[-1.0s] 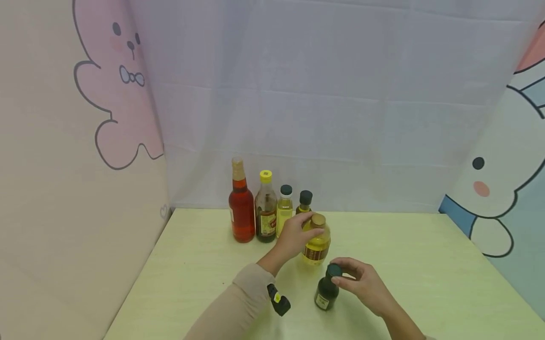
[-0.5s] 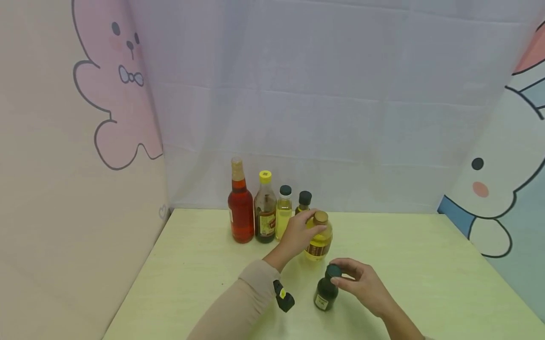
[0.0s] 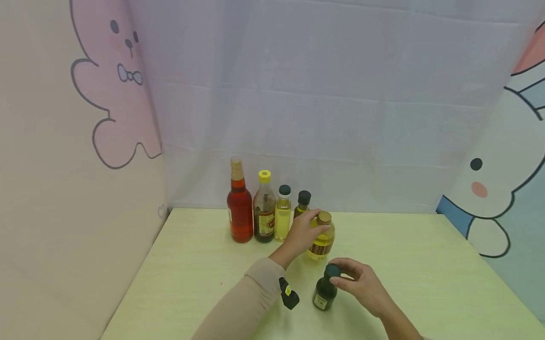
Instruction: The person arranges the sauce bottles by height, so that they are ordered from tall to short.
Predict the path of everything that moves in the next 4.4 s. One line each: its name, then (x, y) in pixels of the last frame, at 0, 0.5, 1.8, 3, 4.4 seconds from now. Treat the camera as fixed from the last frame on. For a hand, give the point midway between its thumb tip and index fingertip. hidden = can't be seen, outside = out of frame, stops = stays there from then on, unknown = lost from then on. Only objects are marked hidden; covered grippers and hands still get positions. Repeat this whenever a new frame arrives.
round yellow oil bottle with gold cap: (322, 238) (322, 235) (325, 227) stops

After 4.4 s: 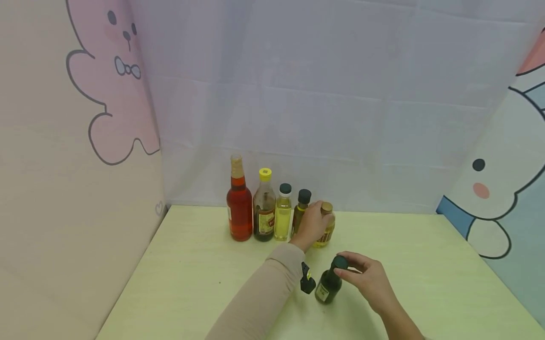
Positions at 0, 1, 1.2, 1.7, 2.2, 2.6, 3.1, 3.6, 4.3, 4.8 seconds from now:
small dark green bottle: (330, 280) (344, 256) (344, 253) (346, 246) (345, 236) (344, 233) stops
right hand: (334, 263) (347, 237) (348, 233) (349, 225) (349, 217) (348, 214) stops

